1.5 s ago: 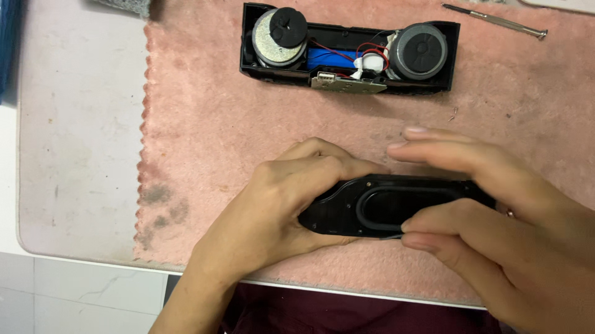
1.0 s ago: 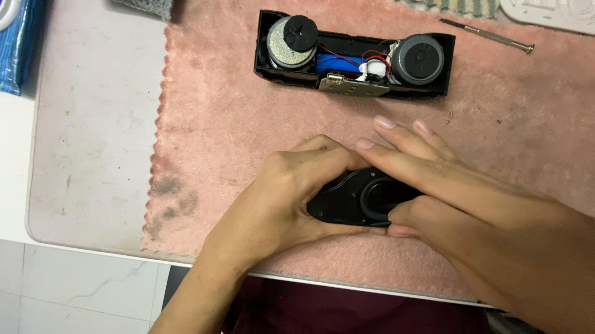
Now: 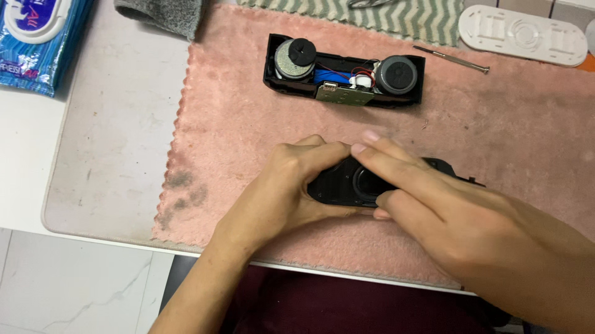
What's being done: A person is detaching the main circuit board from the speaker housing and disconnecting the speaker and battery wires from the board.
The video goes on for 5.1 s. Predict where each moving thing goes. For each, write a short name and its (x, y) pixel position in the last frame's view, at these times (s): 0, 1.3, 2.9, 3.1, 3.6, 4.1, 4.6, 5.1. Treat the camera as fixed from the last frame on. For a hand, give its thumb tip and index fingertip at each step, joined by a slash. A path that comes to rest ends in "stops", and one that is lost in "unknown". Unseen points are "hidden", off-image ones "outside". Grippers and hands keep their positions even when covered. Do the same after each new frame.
black plastic speaker cover shell: (377, 184) (378, 179) (433, 221) (433, 241) (417, 177) (421, 181) (435, 200) (427, 195)
small silver precision screwdriver: hidden (366, 200) (548, 175) (520, 186) (491, 163) (561, 146) outside (570, 151)
left hand: (369, 208)/(366, 173) (370, 209)/(373, 160) (345, 251)/(372, 169) (334, 263)/(374, 172) (356, 237)/(360, 142) (379, 221)/(372, 163) (362, 206)/(375, 205) (366, 193)/(378, 182)
right hand: (393, 215)/(390, 203) (385, 196)/(380, 201) (578, 185)/(514, 193) (545, 182)/(505, 179) (533, 179)/(522, 176) (572, 166)/(550, 170) outside/(575, 200) (581, 167)/(545, 182)

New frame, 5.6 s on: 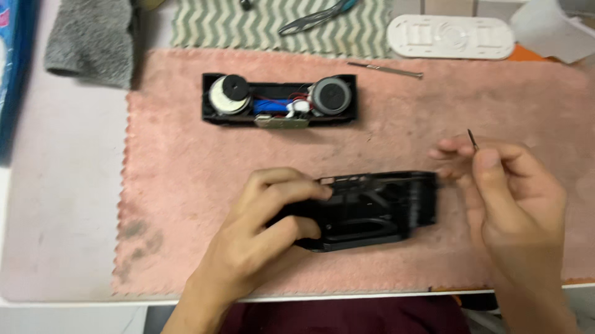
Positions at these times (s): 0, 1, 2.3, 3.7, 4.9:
small silver precision screwdriver: (472, 141) hidden hidden (435, 147) (435, 147)
left hand: (310, 228)/(315, 239) (335, 239)/(309, 233) (321, 246)/(303, 235) (317, 230)/(314, 175) (315, 234)/(292, 179)
right hand: (484, 156)/(470, 163) (371, 146)/(379, 142) (396, 136)/(408, 132) (430, 97)/(418, 80) (458, 235)/(428, 183)

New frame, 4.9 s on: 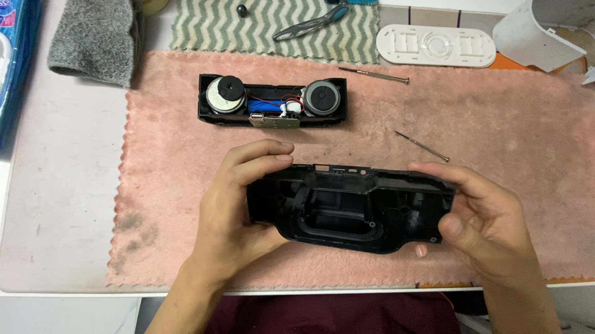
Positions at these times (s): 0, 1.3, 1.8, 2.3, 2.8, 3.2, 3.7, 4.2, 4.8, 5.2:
black plastic speaker cover shell: (349, 208) (376, 224) (554, 104) (549, 97) stops
black speaker housing with drivers and blue battery: (273, 101) (273, 101) (273, 101) (273, 101) (273, 101) (273, 101) (273, 101) (276, 102) (321, 118) (335, 120)
green circuit board: (275, 122) (275, 122) (275, 122) (275, 122) (275, 122) (275, 122) (275, 122) (278, 119) (319, 134) (339, 143)
small silver precision screwdriver: (422, 147) (422, 147) (422, 147) (422, 147) (389, 105) (363, 72) (388, 23) (360, 31) stops
silver precision screwdriver with dark tip: (375, 75) (375, 75) (375, 75) (375, 75) (375, 75) (366, 68) (392, 20) (363, 18) stops
left hand: (307, 220)/(285, 167) (323, 246)/(329, 191) (276, 164)/(257, 143) (264, 69)/(253, 58) (225, 28)/(220, 32) (213, 35)/(212, 28) (210, 34)/(214, 29) (259, 136)/(261, 72) (285, 143)/(293, 84) (313, 143)/(325, 98)
right hand: (441, 223)/(415, 177) (440, 214)/(423, 191) outside/(594, 93) (470, 154)/(468, 137) (434, 112)/(425, 89) (375, 81)/(393, 81) (398, 53)/(400, 61) (353, 21)/(372, 35) (380, 141)/(374, 90) (380, 162)/(378, 106)

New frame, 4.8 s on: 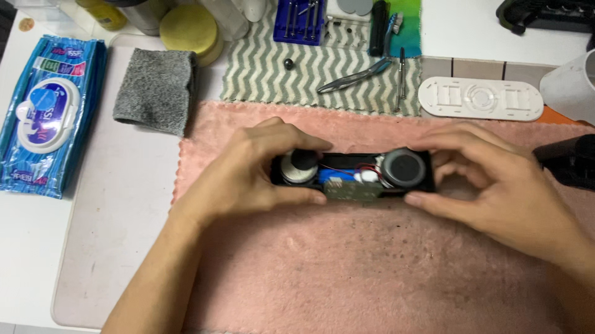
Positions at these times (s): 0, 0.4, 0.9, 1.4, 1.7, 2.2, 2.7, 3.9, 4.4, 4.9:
black speaker housing with drivers and blue battery: (353, 173) (368, 176) (370, 177) (374, 179) (373, 178) (374, 176) (376, 176) stops
green circuit board: (352, 190) (372, 201) (368, 221) (368, 223) (378, 209) (374, 202) (374, 202) (375, 217) stops
left hand: (323, 210)/(332, 153) (349, 207)/(363, 166) (346, 217)/(347, 195) (346, 217)/(348, 199) (357, 212)/(351, 207) (371, 218)/(345, 208) (366, 220)/(341, 209) (379, 235)/(341, 223) stops
right hand: (416, 206)/(411, 156) (414, 223)/(415, 171) (395, 241)/(386, 224) (390, 236)/(386, 229) (399, 220)/(401, 200) (397, 205)/(405, 187) (398, 210)/(403, 193) (398, 225)/(398, 217) stops

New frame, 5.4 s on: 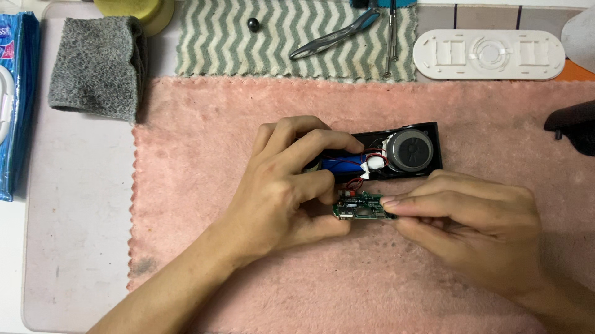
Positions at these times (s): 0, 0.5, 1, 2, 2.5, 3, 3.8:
green circuit board: (363, 206) (364, 207) (364, 208) (364, 211) (364, 217) (365, 219) (372, 211)
left hand: (366, 230)/(319, 211) (369, 227)/(320, 212) (365, 225)/(320, 212) (365, 230)/(322, 213) (372, 236)/(326, 213) (375, 235)/(325, 215) (354, 257)/(344, 217)
right hand: (388, 221)/(390, 213) (387, 222)/(389, 214) (389, 225)/(389, 217) (388, 227)/(390, 223) (385, 242)/(394, 243) (386, 243)/(395, 244) (388, 219)/(375, 214)

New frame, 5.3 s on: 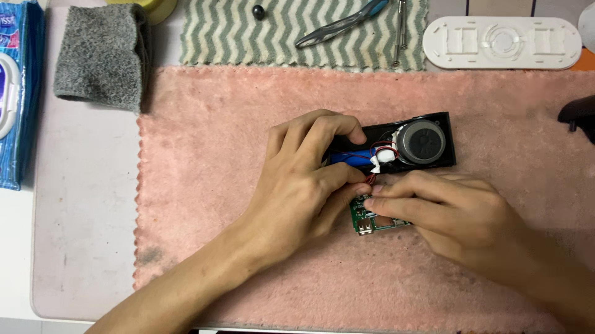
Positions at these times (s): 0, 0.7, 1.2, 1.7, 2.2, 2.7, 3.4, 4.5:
green circuit board: (377, 213) (377, 218) (373, 225) (380, 234) (403, 205) (401, 215) (404, 229) (409, 241)
left hand: (373, 188)/(357, 188) (375, 192)/(361, 197) (373, 205)/(366, 196) (374, 203)/(368, 194) (367, 207)/(381, 188) (376, 221)/(385, 193) (383, 235)/(375, 214) (376, 231)/(376, 214)
right hand: (397, 204)/(372, 207) (406, 217)/(372, 218) (402, 210)/(367, 219) (411, 219)/(372, 231) (431, 210)/(421, 213) (422, 216)/(417, 218) (415, 234)/(422, 225) (434, 248)/(433, 238)

